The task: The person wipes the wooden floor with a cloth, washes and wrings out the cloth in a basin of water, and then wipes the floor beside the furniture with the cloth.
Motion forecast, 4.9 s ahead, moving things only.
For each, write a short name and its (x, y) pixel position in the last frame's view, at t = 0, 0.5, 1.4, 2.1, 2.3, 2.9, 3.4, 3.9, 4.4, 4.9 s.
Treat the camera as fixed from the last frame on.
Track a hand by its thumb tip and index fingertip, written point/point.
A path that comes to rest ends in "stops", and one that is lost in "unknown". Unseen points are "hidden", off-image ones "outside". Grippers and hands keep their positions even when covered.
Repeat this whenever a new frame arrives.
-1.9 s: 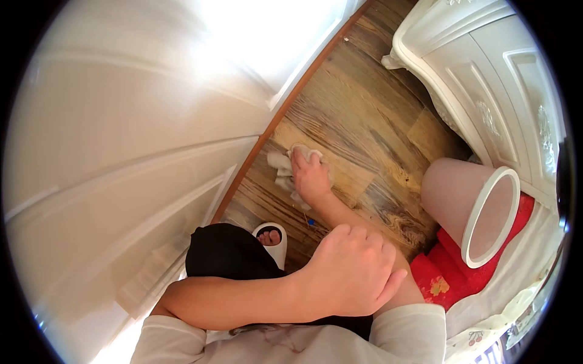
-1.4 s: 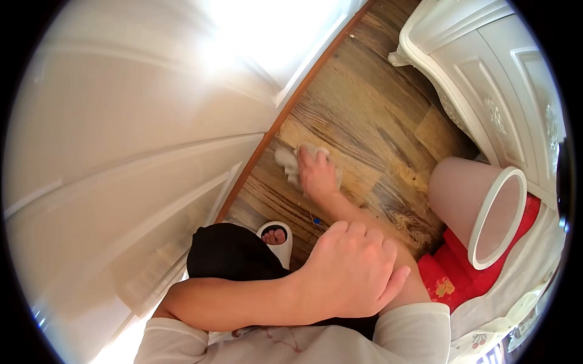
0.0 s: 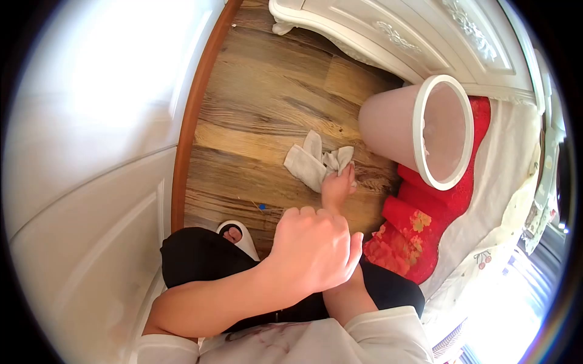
light grey cleaning cloth: (315, 161) (248, 142) outside (249, 10) (230, 59) (247, 8) outside outside outside outside
left hand: (353, 238)/(327, 241) (371, 245)/(343, 249) (242, 224)/(225, 203) (218, 213)/(211, 198) (217, 200)/(211, 186) (219, 195)/(217, 185) (201, 181)/(198, 169) (184, 195)/(182, 174) (190, 183)/(190, 162) (198, 195)/(192, 178)
right hand: (334, 171)/(349, 162) (254, 167)/(252, 135) (243, 1)/outside (236, 19)/(238, 14) (232, 76)/(225, 69) (243, 14)/(248, 6) outside outside outside outside

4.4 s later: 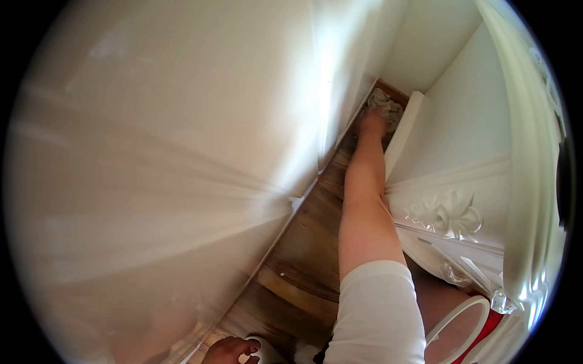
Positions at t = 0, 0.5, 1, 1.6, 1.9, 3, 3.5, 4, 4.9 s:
light grey cleaning cloth: (383, 106) (378, 115) (376, 117) (337, 185) (300, 246) (293, 251) (321, 239) (307, 292) (354, 292)
left hand: (254, 359)/(257, 347) outside/(255, 356) outside/(258, 355) outside outside outside outside outside outside
right hand: (363, 118)/(370, 109) (359, 126)/(371, 113) (356, 132)/(362, 119) (314, 213)/(320, 199) (291, 279)/(292, 256) (299, 272)/(292, 255) (324, 249)/(330, 230) (311, 306)/(319, 288) (344, 303)/(354, 292)

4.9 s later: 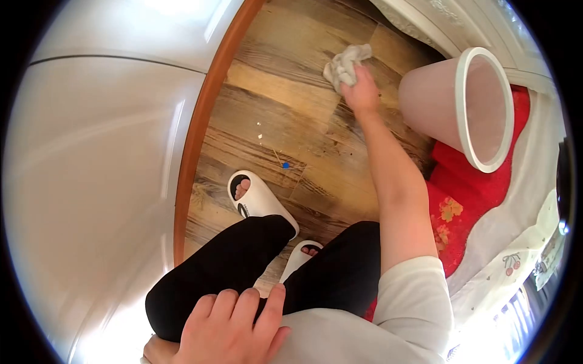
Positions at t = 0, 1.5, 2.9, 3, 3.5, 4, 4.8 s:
light grey cleaning cloth: (345, 66) (265, 76) (232, 117) (227, 119) (225, 124) (232, 140) (224, 178)
left hand: (277, 332)/(280, 290) (254, 326)/(252, 293) (266, 281)/(259, 266) (263, 287)/(254, 272) (237, 308)/(228, 295) (240, 308)/(232, 296) (247, 306)/(242, 293)
right hand: (338, 85)/(345, 67) (272, 80)/(274, 60) (239, 114)/(231, 93) (233, 128)/(226, 108) (230, 132)/(221, 113) (240, 145)/(239, 126) (231, 201)/(225, 182)

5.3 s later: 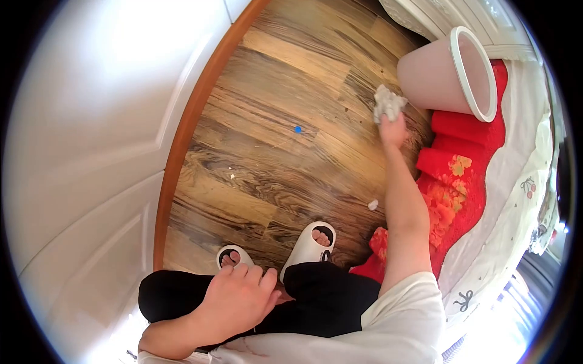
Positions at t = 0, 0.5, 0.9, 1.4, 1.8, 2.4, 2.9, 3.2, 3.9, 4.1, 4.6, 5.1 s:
light grey cleaning cloth: (387, 104) (246, 147) (387, 117) (274, 150) (355, 149) (346, 138) (349, 122) (348, 92) (353, 138) (353, 97) (352, 97) (347, 105)
small stick with blue tip: (298, 129) (237, 180) (228, 190) stops
left hand: (276, 295)/(268, 277) (275, 300)/(271, 280) (275, 308)/(271, 288) (278, 311)/(275, 291) (276, 311)/(275, 291) (274, 289)/(271, 268) (267, 276)/(262, 257) (269, 271)/(263, 254) stops
right hand: (383, 115)/(393, 109) (261, 160)/(262, 136) (385, 125)/(394, 118) (287, 168)/(291, 145) (356, 167)/(364, 150) (350, 149)/(353, 136) (350, 133)/(354, 121) (348, 101)/(352, 92) (358, 144)/(359, 137) (356, 102)/(357, 94) (353, 100)/(357, 94) (349, 113)/(352, 105)

